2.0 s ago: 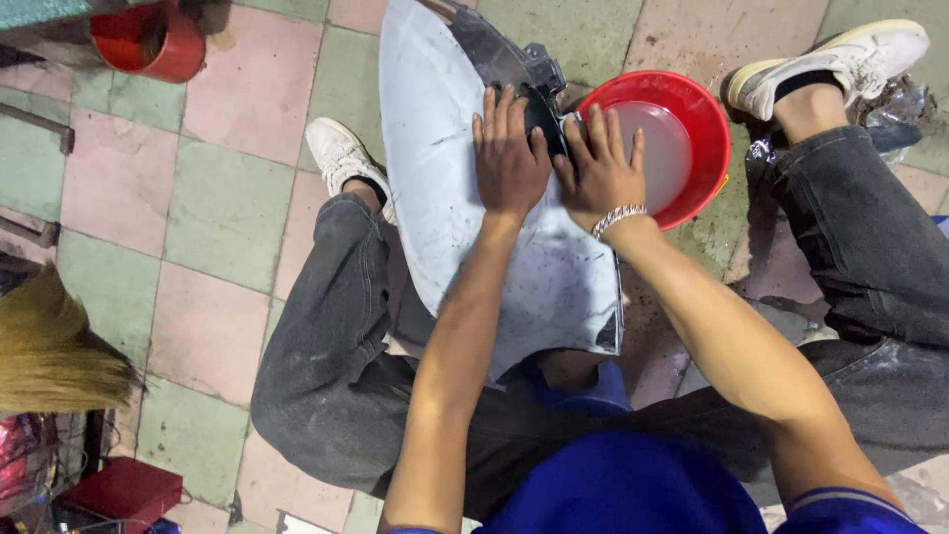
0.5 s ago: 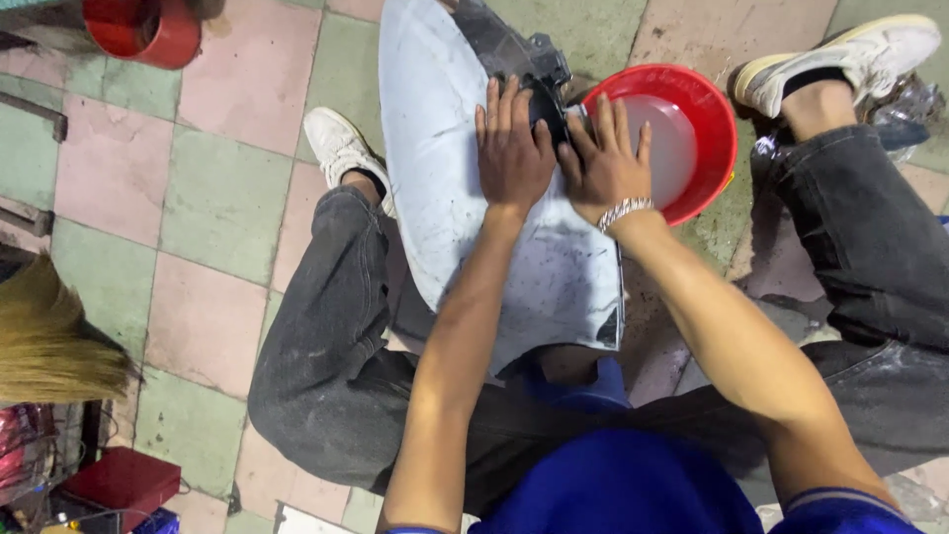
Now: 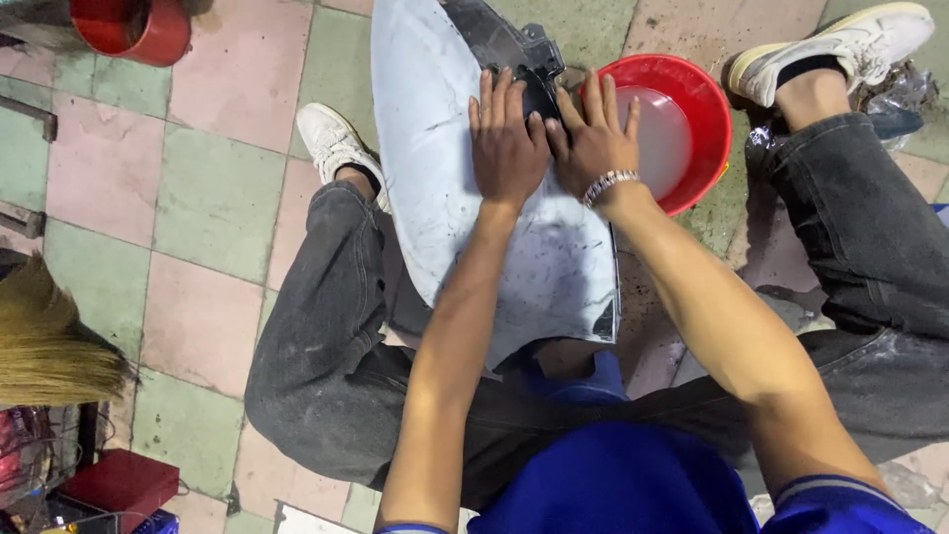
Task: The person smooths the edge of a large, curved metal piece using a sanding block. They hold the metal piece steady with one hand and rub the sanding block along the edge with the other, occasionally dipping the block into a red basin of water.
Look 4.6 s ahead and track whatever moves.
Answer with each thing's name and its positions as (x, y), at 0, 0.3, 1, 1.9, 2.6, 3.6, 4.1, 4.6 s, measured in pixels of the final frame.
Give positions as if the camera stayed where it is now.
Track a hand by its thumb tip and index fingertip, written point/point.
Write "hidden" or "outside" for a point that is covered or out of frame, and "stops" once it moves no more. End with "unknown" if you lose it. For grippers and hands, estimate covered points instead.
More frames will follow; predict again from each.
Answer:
large curved pale metal piece: (483, 193) (483, 190) (483, 189) (486, 205) (483, 214) stops
left hand: (532, 119)/(522, 86) (531, 117)/(520, 85) (530, 116)/(521, 84) (520, 125)/(511, 93) (501, 124)/(501, 100) (496, 123)/(498, 98) stops
right hand: (551, 128)/(564, 91) (556, 139)/(567, 102) (559, 138)/(570, 94) (530, 146)/(538, 102) (514, 155)/(523, 113) (518, 155)/(527, 118) (512, 137)/(525, 103) (514, 127)/(526, 97)

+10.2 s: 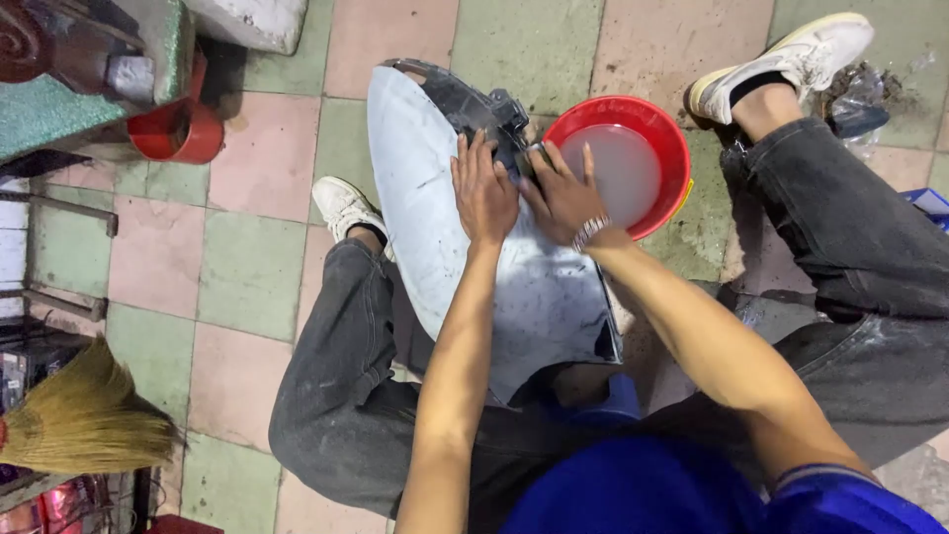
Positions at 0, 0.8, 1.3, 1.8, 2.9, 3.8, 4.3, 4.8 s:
dark sanding block: (528, 166) (535, 177) (553, 209) (553, 221) (534, 199) stops
large curved pale metal piece: (482, 234) (482, 230) (481, 226) (482, 246) (489, 262) stops
right hand: (519, 184)/(530, 153) (529, 197)/(537, 161) (542, 230)/(550, 192) (542, 248)/(551, 201) (530, 214)/(533, 183) stops

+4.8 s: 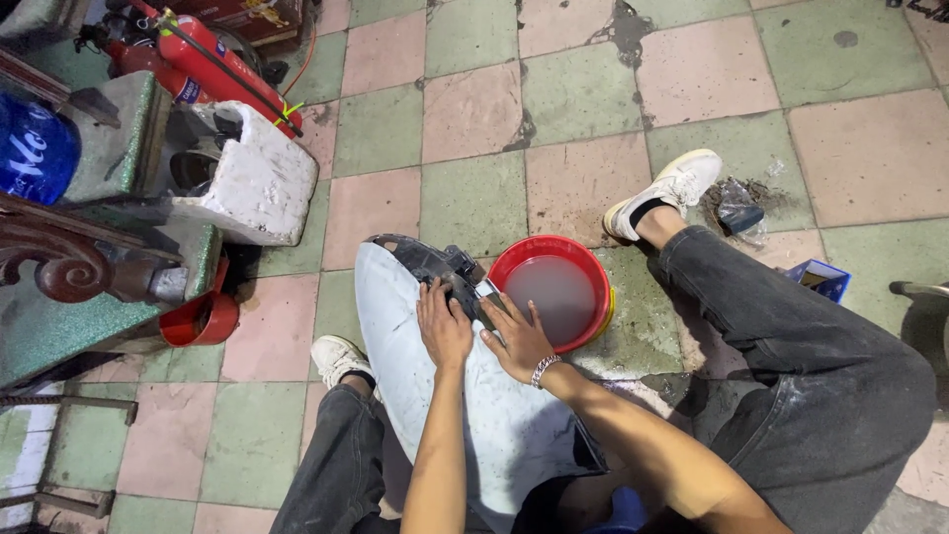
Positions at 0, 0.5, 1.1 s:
right hand: (483, 332)/(481, 304) (481, 329)/(480, 301) (489, 300)/(490, 288)

